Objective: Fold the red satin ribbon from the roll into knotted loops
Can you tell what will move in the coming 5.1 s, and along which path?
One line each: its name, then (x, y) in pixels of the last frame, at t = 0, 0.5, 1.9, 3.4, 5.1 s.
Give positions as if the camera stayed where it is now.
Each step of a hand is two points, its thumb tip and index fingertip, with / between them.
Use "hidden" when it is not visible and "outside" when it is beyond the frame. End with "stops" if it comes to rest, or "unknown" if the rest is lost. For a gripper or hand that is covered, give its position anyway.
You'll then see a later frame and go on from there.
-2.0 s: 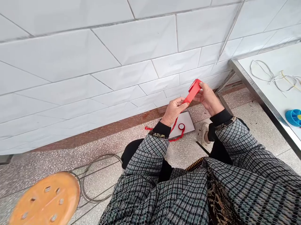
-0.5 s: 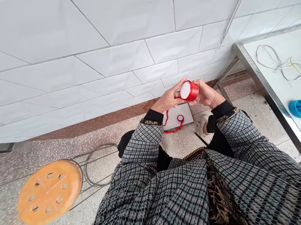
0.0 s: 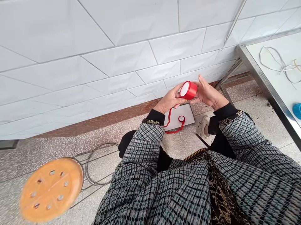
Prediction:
wide red satin ribbon roll: (189, 91) (195, 79) (184, 88) outside outside
left hand: (189, 102)/(188, 86) (188, 90)/(185, 88) (187, 94)/(184, 83) (86, 111)/(88, 111) unknown
right hand: (191, 74)/(185, 86) (193, 73)/(192, 78) (185, 86)/(181, 82) outside unknown

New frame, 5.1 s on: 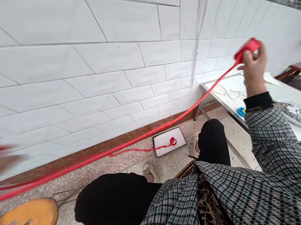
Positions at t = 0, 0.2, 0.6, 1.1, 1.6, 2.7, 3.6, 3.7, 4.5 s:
wide red satin ribbon roll: (247, 51) (203, 62) (179, 74) (172, 83) (169, 101) (172, 107) (173, 114) (171, 113) (174, 106)
right hand: (244, 53)/(251, 42) (198, 61)/(201, 51) (174, 79)/(177, 66) (168, 88)/(171, 78) (165, 103)/(169, 99) (171, 101)/(170, 107) (170, 106)/(170, 116) (170, 105)/(169, 115) (173, 101)/(174, 106)

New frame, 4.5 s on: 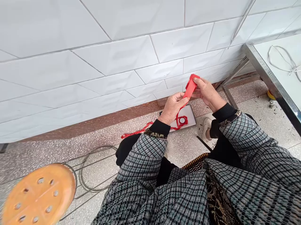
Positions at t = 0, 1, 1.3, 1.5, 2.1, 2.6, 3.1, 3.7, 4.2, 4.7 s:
wide red satin ribbon roll: (193, 83) (189, 93) (185, 88) (189, 83) (193, 77) (264, 41) (288, 31) (268, 37) (202, 61) (188, 65)
left hand: (193, 98)/(189, 99) (191, 104)/(187, 86) (189, 97)/(185, 86) (188, 92)/(185, 88) (187, 98)/(187, 96) (179, 100)/(176, 100) (143, 112)/(139, 116) (186, 129)/(180, 138) (175, 89)/(175, 79) (182, 76)/(179, 81)
right hand: (192, 73)/(191, 80) (188, 78)/(184, 90) (185, 92)/(182, 83) (184, 85)/(186, 78) (187, 80)/(189, 71) (260, 43)/(266, 34) (275, 38)/(293, 22) (249, 38)/(264, 24) (194, 62)/(201, 51) (182, 71)/(186, 55)

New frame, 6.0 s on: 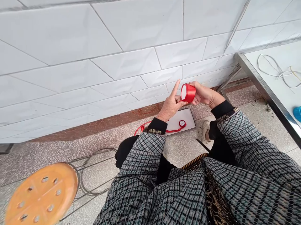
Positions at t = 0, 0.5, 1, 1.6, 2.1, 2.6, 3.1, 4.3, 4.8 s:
wide red satin ribbon roll: (188, 93) (183, 90) (189, 84) (188, 85) (189, 84) (188, 85) (187, 89) (179, 115) (176, 106)
left hand: (187, 104)/(183, 86) (189, 99)/(184, 85) (188, 92)/(184, 96) (185, 90)/(183, 95) (187, 89)/(184, 101) (189, 93)/(184, 104) (187, 95)/(182, 94) (178, 112)/(178, 113) (173, 101)/(175, 106)

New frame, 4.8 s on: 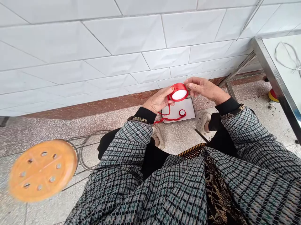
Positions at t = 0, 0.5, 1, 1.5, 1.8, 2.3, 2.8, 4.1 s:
wide red satin ribbon roll: (179, 92) (183, 90) (186, 87) (186, 88) (186, 88) (188, 90) (188, 92) (192, 89)
left hand: (177, 87)/(178, 93) (179, 87)/(177, 91) (177, 87)/(175, 85) (172, 86)/(175, 85) (178, 85)/(176, 88) (180, 89)/(175, 94) (175, 91)/(166, 96) (194, 98)/(195, 84)
right hand: (183, 85)/(185, 86) (183, 91)/(184, 91) (186, 86)/(186, 86) (186, 87)/(186, 87) (187, 89)/(185, 85) (189, 91)/(185, 87) (190, 93)/(186, 90) (198, 88)/(188, 84)

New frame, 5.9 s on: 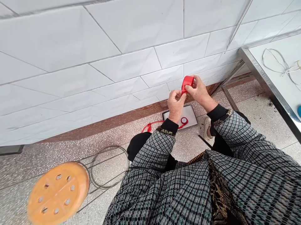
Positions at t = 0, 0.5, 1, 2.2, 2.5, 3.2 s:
wide red satin ribbon roll: (188, 84) (191, 83) (194, 79) (265, 63) (257, 57) (215, 72)
left hand: (185, 94)/(182, 95) (192, 97)/(186, 96) (187, 98)/(182, 99) (120, 145)/(118, 137) unknown

